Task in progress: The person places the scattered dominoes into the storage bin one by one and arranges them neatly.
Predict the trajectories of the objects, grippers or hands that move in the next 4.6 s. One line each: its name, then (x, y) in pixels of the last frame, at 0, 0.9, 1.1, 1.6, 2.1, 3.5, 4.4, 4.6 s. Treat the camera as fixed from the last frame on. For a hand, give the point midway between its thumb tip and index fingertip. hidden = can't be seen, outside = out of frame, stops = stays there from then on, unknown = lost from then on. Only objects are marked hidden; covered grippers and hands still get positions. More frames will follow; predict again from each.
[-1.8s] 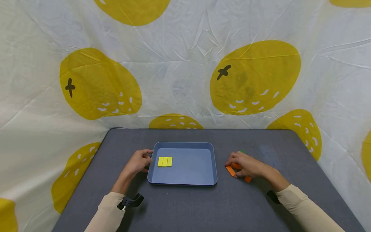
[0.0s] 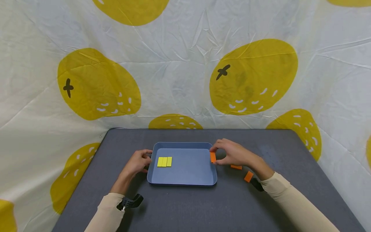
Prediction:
orange domino: (213, 157) (197, 154) (193, 156) (184, 157) (178, 158) (173, 161) stops
right hand: (216, 159) (200, 157) (196, 158) (187, 159) (181, 161) (176, 164) (183, 157) (188, 154)

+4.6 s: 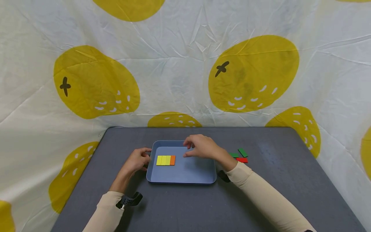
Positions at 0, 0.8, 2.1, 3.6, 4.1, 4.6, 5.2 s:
orange domino: (235, 165) (235, 165) (234, 165) (232, 165) (227, 161) (219, 157) (207, 154)
right hand: (187, 153) (215, 155) (237, 167) (235, 167) (230, 163) (222, 159) (209, 157)

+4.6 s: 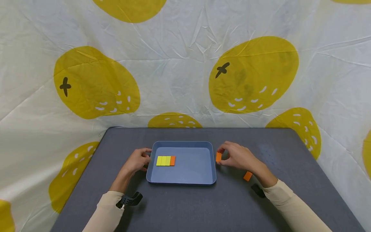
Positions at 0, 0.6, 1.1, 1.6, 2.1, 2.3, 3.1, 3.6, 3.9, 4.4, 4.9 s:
orange domino: (219, 157) (206, 154) (199, 154) (191, 154) (184, 156) (182, 158) (179, 159) stops
right hand: (222, 160) (209, 157) (202, 156) (195, 156) (188, 159) (185, 161) (181, 162) (181, 162) (180, 161) (183, 159) (193, 156)

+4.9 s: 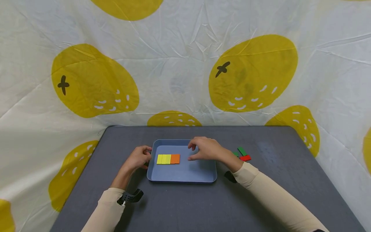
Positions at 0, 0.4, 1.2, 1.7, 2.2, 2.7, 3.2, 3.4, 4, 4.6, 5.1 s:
orange domino: (248, 171) (248, 171) (248, 171) (248, 171) (247, 172) (248, 172) (246, 170) (246, 170) (246, 170) (245, 169) (240, 165)
right hand: (192, 155) (203, 153) (229, 159) (242, 166) (250, 173) (251, 176) (249, 174) (249, 175) (249, 174) (248, 174) (244, 169)

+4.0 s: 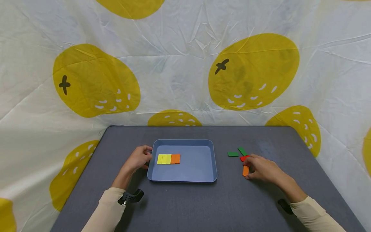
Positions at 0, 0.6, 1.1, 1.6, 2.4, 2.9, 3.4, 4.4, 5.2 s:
orange domino: (246, 171) (245, 170) (241, 167) (232, 161) (217, 155) (208, 153) (200, 152) (188, 153) (184, 156)
right hand: (249, 175) (248, 174) (244, 169) (236, 163) (220, 157) (211, 155) (203, 154) (190, 154) (187, 158)

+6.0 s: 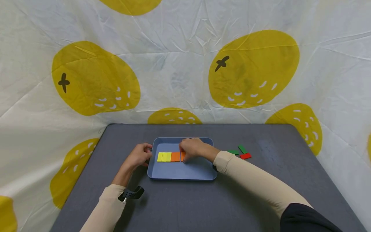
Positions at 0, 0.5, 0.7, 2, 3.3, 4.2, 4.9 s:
right hand: (186, 159) (185, 158) (184, 157) (204, 148) (227, 147) (232, 151) (235, 151)

